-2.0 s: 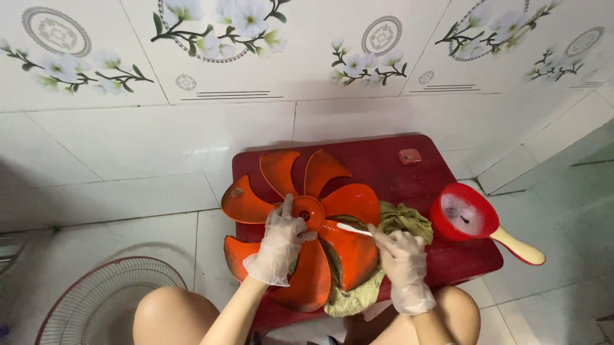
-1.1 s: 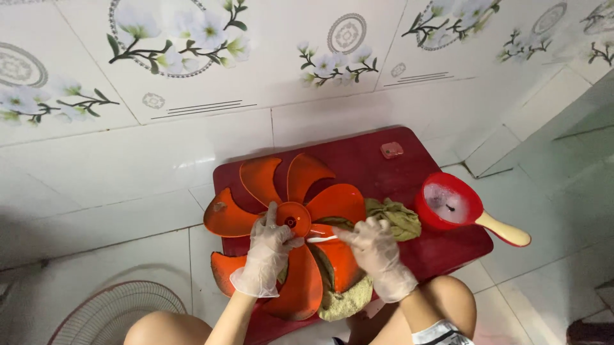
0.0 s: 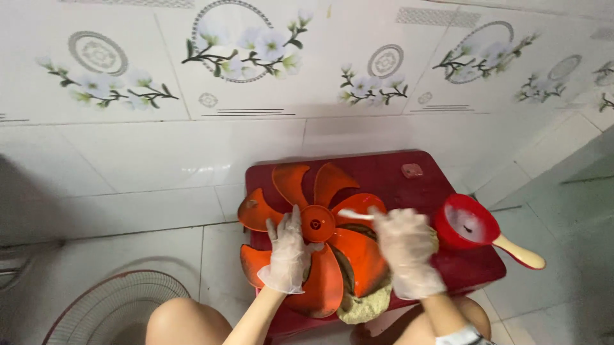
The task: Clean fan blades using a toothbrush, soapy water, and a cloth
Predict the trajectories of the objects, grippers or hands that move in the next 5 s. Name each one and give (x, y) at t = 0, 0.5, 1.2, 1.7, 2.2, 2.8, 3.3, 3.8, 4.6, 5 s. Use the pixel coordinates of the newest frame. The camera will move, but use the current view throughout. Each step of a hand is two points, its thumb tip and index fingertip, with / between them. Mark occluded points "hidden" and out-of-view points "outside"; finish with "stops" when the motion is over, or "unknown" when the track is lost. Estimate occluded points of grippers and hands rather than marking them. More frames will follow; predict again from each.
orange fan blade assembly: (316, 224) (319, 225) (322, 228) (321, 228) (324, 226) stops
white toothbrush: (367, 218) (346, 216) (350, 231) (371, 233) (461, 219) (364, 229) (312, 236) (312, 243) (328, 237) (340, 242)
left hand: (319, 247)/(296, 209) (324, 247)/(293, 205) (322, 247)/(299, 209) (328, 251)/(298, 210) (331, 259)/(296, 216) (328, 260)/(299, 222) (316, 250)/(307, 229) (319, 250)/(305, 230) (333, 263)/(303, 227) (333, 262)/(305, 227)
right hand: (381, 210)/(387, 222) (360, 216)/(352, 210) (357, 227)/(366, 232) (388, 245)/(381, 230) (463, 234)/(469, 233) (377, 241)/(374, 227) (313, 250)/(318, 251) (325, 252)/(334, 252) (338, 247)/(337, 240) (351, 243)/(350, 242)

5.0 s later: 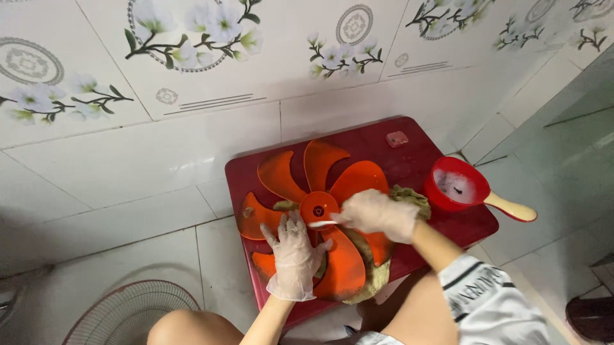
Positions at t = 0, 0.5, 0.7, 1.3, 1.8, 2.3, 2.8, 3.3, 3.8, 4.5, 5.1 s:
white toothbrush: (334, 222) (346, 200) (331, 211) (330, 219) (337, 197) (341, 196) (343, 223) (351, 208) (447, 176) (461, 202) (461, 202)
right hand: (345, 221)/(344, 221) (360, 193)/(366, 195) (340, 207)/(340, 208) (341, 219)/(338, 219) (348, 192)/(352, 189) (350, 200)/(352, 199) (357, 221)/(343, 217) (359, 209)/(359, 208) (455, 181)/(466, 176) (340, 191)/(335, 186) (460, 205)/(461, 199)

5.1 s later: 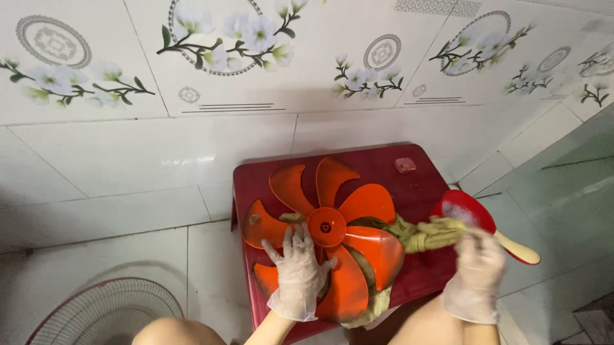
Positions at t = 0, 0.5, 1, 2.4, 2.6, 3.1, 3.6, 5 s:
olive green cloth: (426, 234) (370, 222) (372, 222) (376, 225) (380, 229) (394, 228) (428, 215) (428, 215)
left hand: (336, 263)/(304, 228) (334, 257)/(306, 234) (335, 260)/(308, 234) (339, 262)/(308, 234) (339, 263)/(311, 235) (340, 259)/(309, 225) (338, 264)/(303, 230) (331, 252)/(303, 216)
right hand: (466, 239)/(467, 233) (320, 219)/(318, 209) (323, 237)/(321, 234) (333, 227)/(325, 218) (347, 214)/(352, 223) (408, 212)/(391, 210) (463, 189)/(464, 171) (496, 256)/(489, 244)

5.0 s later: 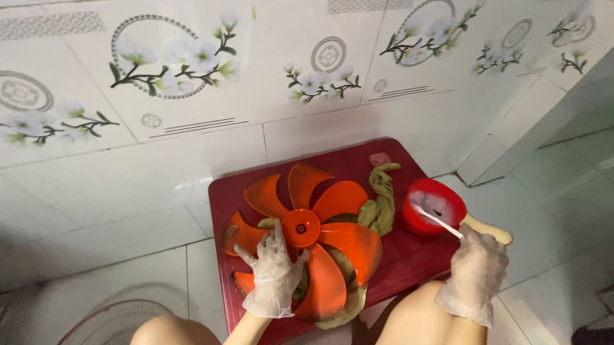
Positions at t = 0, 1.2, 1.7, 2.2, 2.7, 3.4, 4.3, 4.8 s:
white toothbrush: (445, 225) (355, 239) (340, 230) (356, 229) (377, 243) (382, 260) (382, 253) (382, 249)
left hand: (308, 254)/(276, 222) (308, 264)/(297, 224) (311, 265)/(299, 223) stops
right hand: (470, 243)/(463, 232) (367, 243)/(359, 237) (358, 227)/(346, 224) (367, 230)/(359, 227) (383, 248)/(378, 245) (393, 257)/(387, 253) (397, 257)/(390, 251) (392, 255)/(389, 250)

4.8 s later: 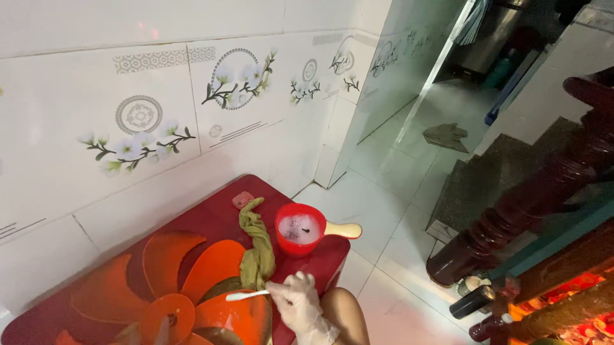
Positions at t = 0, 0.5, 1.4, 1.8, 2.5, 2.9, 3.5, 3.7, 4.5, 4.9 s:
orange fan blade assembly: hidden (172, 328) (167, 313) (168, 315) (155, 316) (159, 313) (155, 314) (156, 315) (159, 311) (162, 314)
white toothbrush: (259, 293) (267, 303) (277, 288) (264, 328) (265, 327) (265, 294) (310, 218) (303, 222) (282, 297) (280, 302)
right hand: (271, 293)/(266, 291) (276, 296)/(274, 298) (277, 293)/(275, 295) (270, 321)/(264, 321) (272, 324)/(266, 320) (273, 302)/(266, 294) (321, 236)/(316, 228) (304, 239)/(305, 233) (282, 301)/(278, 297) (281, 304)/(277, 297)

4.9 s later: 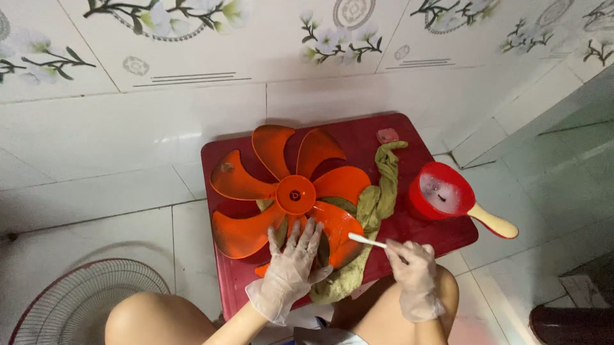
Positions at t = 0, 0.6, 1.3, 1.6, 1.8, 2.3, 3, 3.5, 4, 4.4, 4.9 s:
white toothbrush: (380, 244) (375, 234) (372, 245) (375, 233) (358, 236) (354, 214) (409, 207) (454, 201) (454, 201) (454, 201) (440, 194)
olive green cloth: (376, 201) (376, 201) (376, 201) (376, 201) (376, 201) (376, 201) (376, 201) (386, 208) (383, 202) (386, 184) (391, 201)
left hand: (331, 268)/(318, 224) (328, 271)/(318, 221) (327, 271)/(319, 220) (327, 271)/(318, 221) (327, 271)/(317, 221) (328, 272)/(316, 221) (327, 270)/(316, 221) (320, 261)/(313, 220) (295, 252)/(285, 220) (307, 249)/(291, 218) (313, 261)/(286, 211)
right hand: (388, 248)/(388, 241) (382, 244)/(383, 237) (384, 252)/(383, 246) (380, 245)/(378, 238) (371, 241)/(370, 234) (361, 227)/(359, 220) (418, 193)/(411, 191) (404, 236)/(397, 232) (384, 167)/(385, 162) (370, 178)/(364, 169) (456, 205)/(454, 208)

